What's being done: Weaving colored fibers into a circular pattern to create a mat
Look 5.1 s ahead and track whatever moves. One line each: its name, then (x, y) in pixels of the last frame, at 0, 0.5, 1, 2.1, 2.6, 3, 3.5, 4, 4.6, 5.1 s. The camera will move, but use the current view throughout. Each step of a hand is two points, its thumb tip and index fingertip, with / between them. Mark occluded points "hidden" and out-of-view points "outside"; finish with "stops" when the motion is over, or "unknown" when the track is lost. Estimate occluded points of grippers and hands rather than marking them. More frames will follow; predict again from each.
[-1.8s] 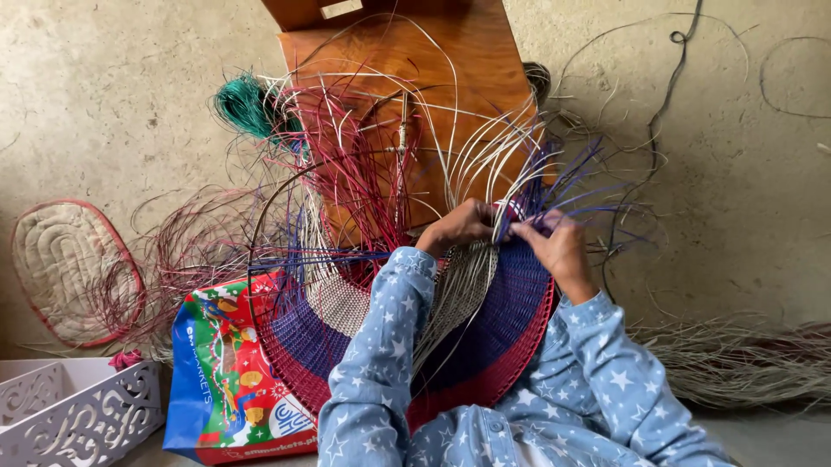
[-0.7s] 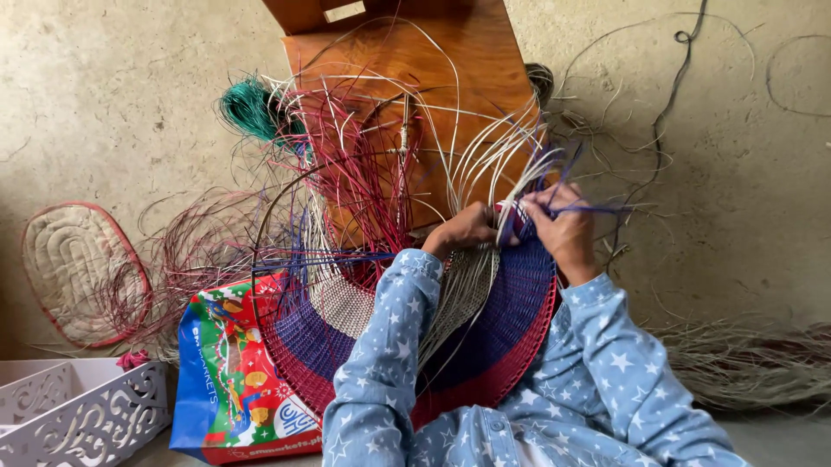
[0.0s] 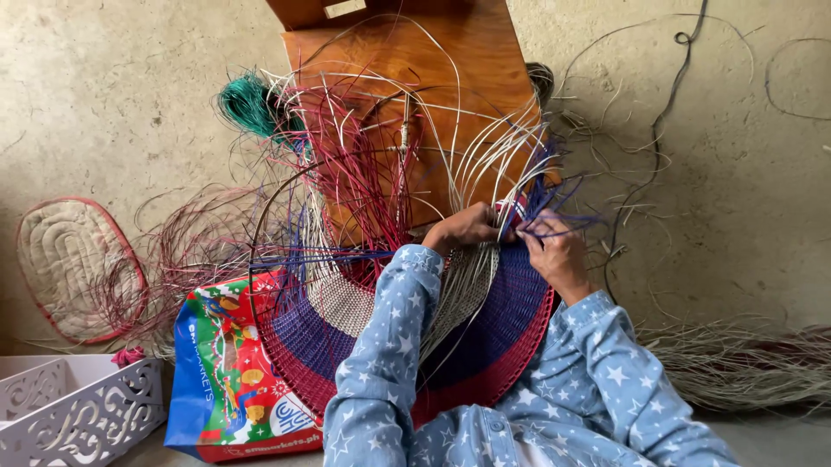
left hand: (512, 237)/(494, 245) (508, 239)/(494, 246) (509, 238)/(502, 238) (508, 241)/(497, 241) (510, 239)/(496, 240) (519, 240)/(509, 236) stops
right hand: (517, 234)/(523, 233) (516, 239)/(522, 233) (519, 232)/(529, 232) (518, 253)/(527, 248) (525, 239)/(532, 233) (524, 241)/(530, 238) (524, 239)/(530, 239) (529, 238)/(534, 231) (528, 253)/(527, 248) (529, 216)/(536, 214)

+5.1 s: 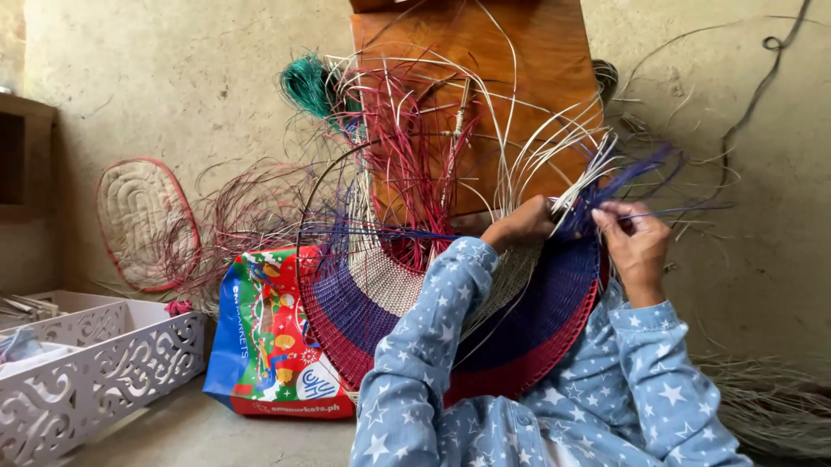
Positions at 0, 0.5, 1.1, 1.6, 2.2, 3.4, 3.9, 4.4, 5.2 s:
circular striped woven mat: (449, 302) (452, 298) (444, 298) (439, 296) (432, 296) stops
bunch of blue and white fibers: (584, 202) (599, 202) (599, 202) (599, 201) (588, 193) (592, 189) (591, 190) (591, 187) (596, 183)
left hand: (566, 239)/(561, 233) (579, 234)/(567, 229) (579, 239)/(567, 232) (566, 240)/(566, 226) (564, 230)/(556, 226) (562, 229)/(551, 218) (566, 229)/(549, 221) (569, 230)/(552, 223) (568, 235)/(568, 229)
right hand: (591, 217)/(599, 215) (583, 245)/(590, 245) (585, 236)/(597, 237) (585, 235)/(592, 236) (574, 235)/(584, 236) (588, 224)/(595, 225) (586, 219)/(597, 224) (592, 224)/(596, 225) (585, 213)/(598, 215)

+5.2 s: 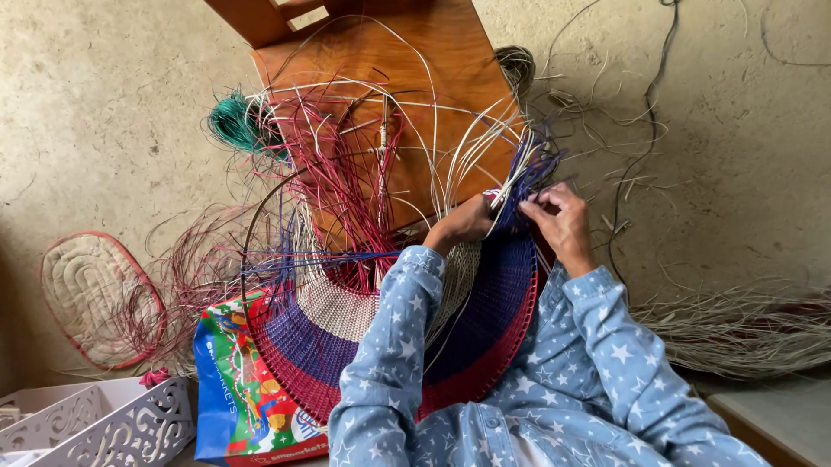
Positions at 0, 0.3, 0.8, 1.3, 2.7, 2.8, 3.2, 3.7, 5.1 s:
circular striped woven mat: (392, 324) (392, 323) (391, 324) (390, 323) (391, 324) (391, 324) (392, 318) (382, 311) (392, 299)
bunch of blue and white fibers: (522, 182) (524, 184) (518, 186) (519, 185) (517, 184) (517, 185) (522, 177) (522, 168) (566, 129)
left hand: (509, 237)/(508, 231) (512, 236)/(511, 223) (517, 229)/(510, 224) (510, 229)/(500, 220) (524, 225)/(506, 225) (522, 220)/(507, 219) (511, 214)/(498, 208) (503, 208)/(488, 204) (521, 191)/(504, 144)
right hand: (520, 212)/(532, 211) (522, 246)/(526, 238) (522, 223)/(526, 213) (523, 236)/(525, 234) (526, 223)/(528, 215) (521, 225)/(524, 214) (527, 230)/(532, 227) (535, 194)/(531, 187) (594, 144)/(581, 144)

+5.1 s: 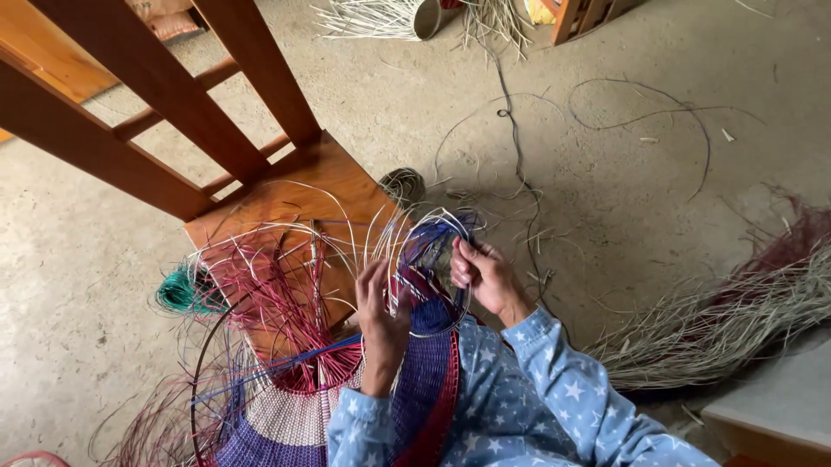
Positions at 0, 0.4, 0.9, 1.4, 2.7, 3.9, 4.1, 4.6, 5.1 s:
circular striped woven mat: (331, 413) (332, 416) (333, 415) (332, 416) (336, 430) (340, 446) stops
bunch of blue and white fibers: (439, 236) (441, 242) (438, 250) (434, 272) (425, 288) (427, 306) (429, 318) (416, 310) (406, 304)
left hand: (418, 288)/(391, 257) (450, 295)/(384, 271) (437, 309)/(393, 277) (430, 362)/(434, 369) (441, 341)/(440, 333) (452, 465)/outside outside (427, 417)/(426, 405) (428, 427)/(431, 388)
right hand: (461, 241)/(454, 244) (456, 257)/(446, 259) (441, 264)/(428, 272) (427, 251)/(414, 256) (432, 284)/(427, 278) (412, 214)/(395, 233) (421, 197)/(393, 228) (475, 363)/(467, 366) (408, 348)/(397, 364)

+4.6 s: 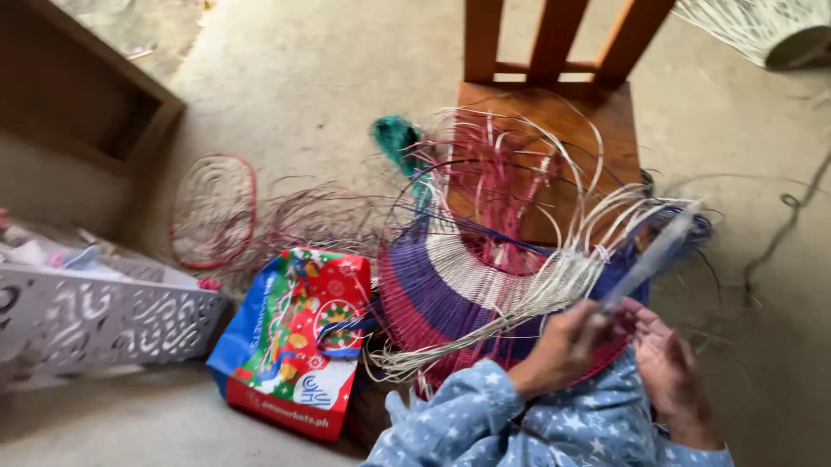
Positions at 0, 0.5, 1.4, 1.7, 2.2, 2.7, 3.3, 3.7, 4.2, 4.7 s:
circular striped woven mat: (500, 301) (500, 301) (500, 301) (500, 301) (491, 292) (493, 289) (497, 300) (493, 298) (481, 310) (476, 309)
bunch of blue and white fibers: (649, 257) (658, 243) (577, 305) (534, 319) (461, 334) (462, 323) (594, 269) (594, 269) (623, 238) (610, 254)
left hand: (598, 337)/(607, 327) (616, 339)/(625, 319) (509, 413)/(517, 403) (453, 375)/(457, 379) (287, 392)/(299, 382) (312, 303)/(209, 308) (569, 347)/(548, 263) (564, 355)/(573, 302) (565, 362)/(571, 324) (548, 353)/(563, 322)
right hand: (672, 337)/(646, 336) (634, 274)/(596, 282) (710, 142)/(690, 142) (588, 259)/(592, 212) (513, 311)/(503, 253) (519, 307)/(495, 304) (508, 401)/(494, 376) (609, 286)/(627, 280) (666, 182)/(661, 174) (681, 249)/(679, 272)

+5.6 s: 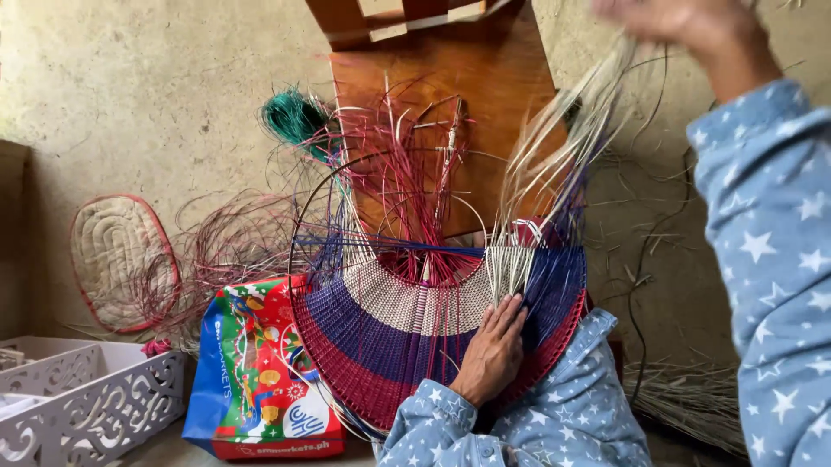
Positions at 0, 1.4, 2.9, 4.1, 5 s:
circular striped woven mat: (438, 324) (454, 299) (444, 289) (451, 297) (449, 309)
bunch of blue and white fibers: (565, 162) (558, 183) (541, 176) (546, 179) (534, 203)
left hand: (518, 338)/(524, 310) (577, 213)/(572, 214) (559, 215)/(555, 215) (575, 216)/(566, 223) (548, 254)/(567, 237)
right hand: (626, 21)/outside (563, 247)/(569, 229) (550, 258)/(553, 243) (572, 227)/(565, 227) (640, 248)/(641, 254)

